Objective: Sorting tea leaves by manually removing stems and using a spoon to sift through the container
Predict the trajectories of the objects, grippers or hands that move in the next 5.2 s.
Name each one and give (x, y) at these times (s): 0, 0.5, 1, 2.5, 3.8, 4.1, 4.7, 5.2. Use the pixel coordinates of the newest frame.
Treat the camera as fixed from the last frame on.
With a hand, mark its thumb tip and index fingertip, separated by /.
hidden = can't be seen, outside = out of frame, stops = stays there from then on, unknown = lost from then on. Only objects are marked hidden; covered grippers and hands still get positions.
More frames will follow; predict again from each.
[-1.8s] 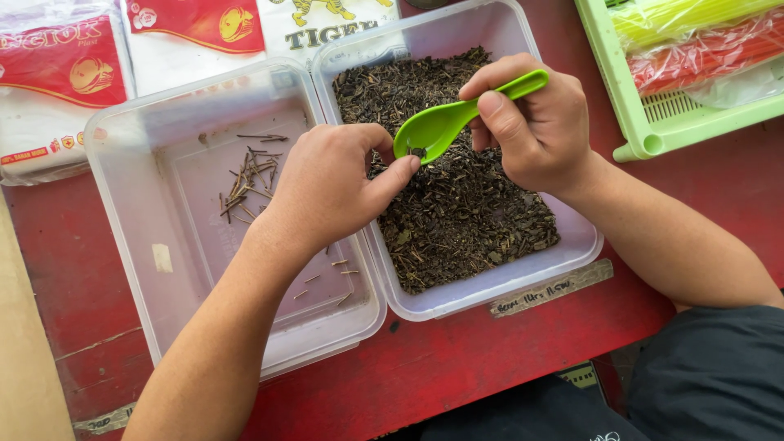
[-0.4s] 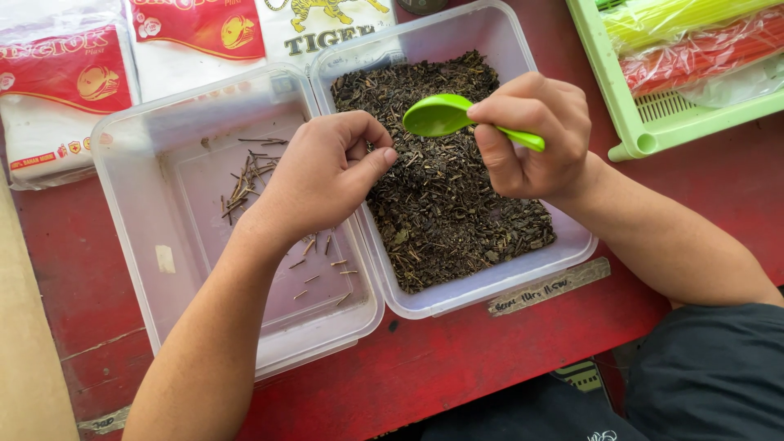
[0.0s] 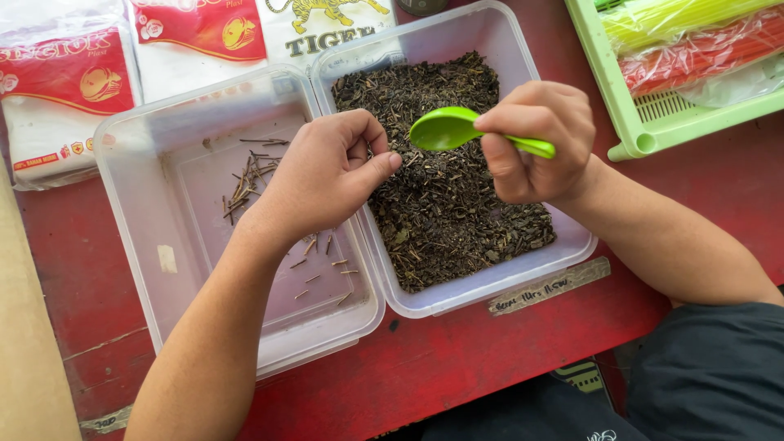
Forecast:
green plastic spoon: (469, 126) (476, 121) (473, 122) (447, 95) (494, 71) (464, 98) (507, 112) (460, 122)
left hand: (395, 162)/(379, 167) (365, 143)/(340, 151) (295, 210)/(272, 209) (368, 135)/(344, 160) (375, 141)/(353, 168) stops
right hand: (491, 135)/(484, 123) (496, 117)/(491, 108) (494, 124)/(490, 108) (461, 90)/(459, 85) (491, 77)/(502, 75) (454, 112)/(457, 115) (514, 89)/(519, 93) (454, 122)/(461, 131)

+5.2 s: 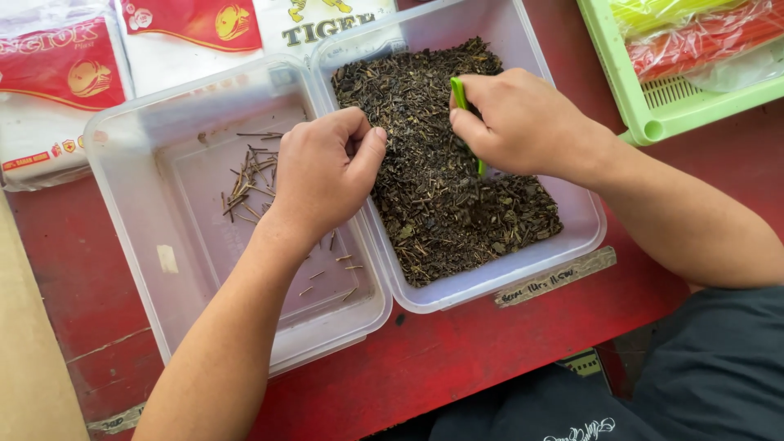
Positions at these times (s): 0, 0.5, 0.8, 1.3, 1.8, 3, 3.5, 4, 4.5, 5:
green plastic spoon: (464, 110) (479, 79) (466, 82) (470, 80) (456, 87) (451, 109) stops
left hand: (379, 133)/(354, 161) (378, 133)/(355, 161) (378, 134)/(356, 162) (378, 132)/(353, 161) (377, 133)/(355, 162) (392, 159)/(373, 163) (398, 162)/(370, 163) (399, 159)/(372, 161) (394, 155)/(373, 157) (405, 148)/(374, 155)
right hand: (458, 110)/(465, 120) (475, 74)/(484, 75) (467, 61)/(472, 62) (479, 61)/(486, 65) (460, 67)/(464, 70) (459, 81)/(460, 88) (460, 78)/(459, 88) (454, 81)/(452, 92) (459, 79)/(458, 91) (458, 77)/(458, 89)

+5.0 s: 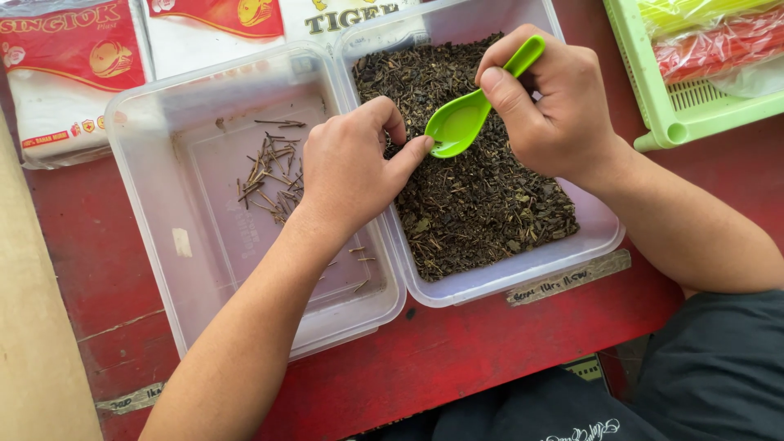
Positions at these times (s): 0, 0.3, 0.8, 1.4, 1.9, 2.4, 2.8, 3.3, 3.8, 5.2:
green plastic spoon: (478, 105) (473, 108) (483, 112) (490, 102) (471, 48) (514, 28) (491, 56) (524, 63) (506, 131) (512, 119)
left hand: (428, 141)/(396, 146) (419, 137)/(407, 135) (395, 148)/(403, 155) (324, 152)/(283, 191) (369, 147)/(343, 174) (372, 153)/(356, 171) (375, 156)/(362, 169) (374, 139)/(356, 158) (425, 144)/(394, 170) (446, 143)/(417, 156)
right hand: (488, 69)/(487, 82) (486, 77)/(482, 84) (497, 100)/(495, 94) (512, 84)/(504, 80) (483, 40)/(477, 34) (528, 7)/(531, 14) (481, 57)/(482, 62) (548, 42)/(546, 57) (525, 112)/(524, 120) (537, 87)/(523, 97)

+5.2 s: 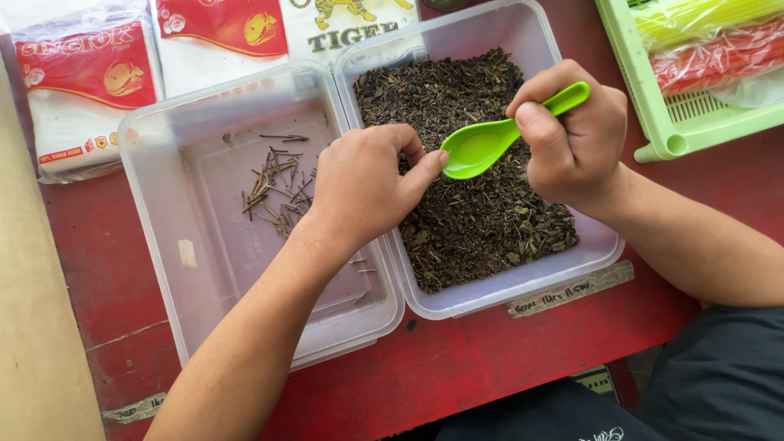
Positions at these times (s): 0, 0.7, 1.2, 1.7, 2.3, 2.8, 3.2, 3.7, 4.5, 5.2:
green plastic spoon: (506, 134) (493, 138) (491, 140) (496, 124) (495, 119) (514, 84) (520, 93) (505, 114) (520, 94) (516, 110)
left hand: (443, 157)/(415, 169) (418, 172)/(411, 158) (430, 173)/(408, 160) (448, 161)/(420, 176) (355, 164)/(340, 183) (358, 185)/(343, 198) (412, 142)/(374, 172) (418, 152)/(392, 171) stops
right hand: (530, 102)/(517, 112) (513, 106)/(508, 115) (505, 107)/(501, 118) (520, 92)/(511, 103) (517, 111)/(512, 106) (539, 67)/(530, 64) (545, 68)/(535, 74) (518, 94)/(509, 103) (541, 76)/(535, 82) (534, 106)/(527, 100)

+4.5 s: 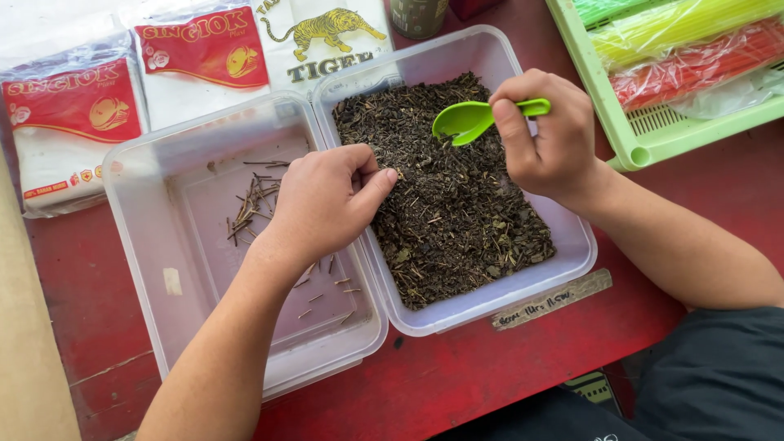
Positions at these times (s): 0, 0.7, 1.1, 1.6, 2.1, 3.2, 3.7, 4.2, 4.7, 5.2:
green plastic spoon: (484, 118) (480, 133) (489, 126) (485, 116) (499, 125) (498, 156) (498, 152) (495, 142) stops
right hand: (502, 101)/(498, 106) (496, 129)/(490, 123) (510, 125)/(506, 118) (496, 94)/(499, 100) (522, 119)/(513, 114) (516, 140)/(510, 142) (514, 133)/(509, 138) (508, 121)/(507, 127) (507, 119)/(509, 128) (504, 109)/(502, 122)

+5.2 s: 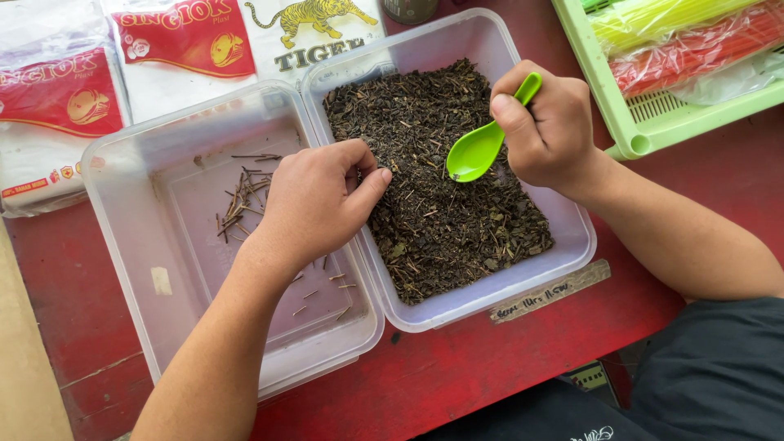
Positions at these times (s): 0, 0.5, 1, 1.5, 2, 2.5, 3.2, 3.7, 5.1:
green plastic spoon: (491, 134) (481, 130) (495, 127) (487, 123) (432, 155) (437, 150) (461, 140) (456, 147) (476, 120)
left hand: (384, 173)/(363, 188) (384, 173)/(365, 187) (384, 174)/(365, 188) (385, 171)/(366, 186) (400, 183)/(376, 197) (392, 184)/(378, 197) (309, 193)/(289, 221) (368, 198)/(370, 194) (392, 171)/(382, 176)
right hand: (501, 96)/(498, 110) (490, 95)/(490, 105) (509, 89)/(505, 104) (500, 84)/(495, 103) (435, 120)/(435, 128) (442, 116)/(443, 126) (471, 119)/(470, 116) (474, 121)/(467, 125) (503, 90)/(491, 100)

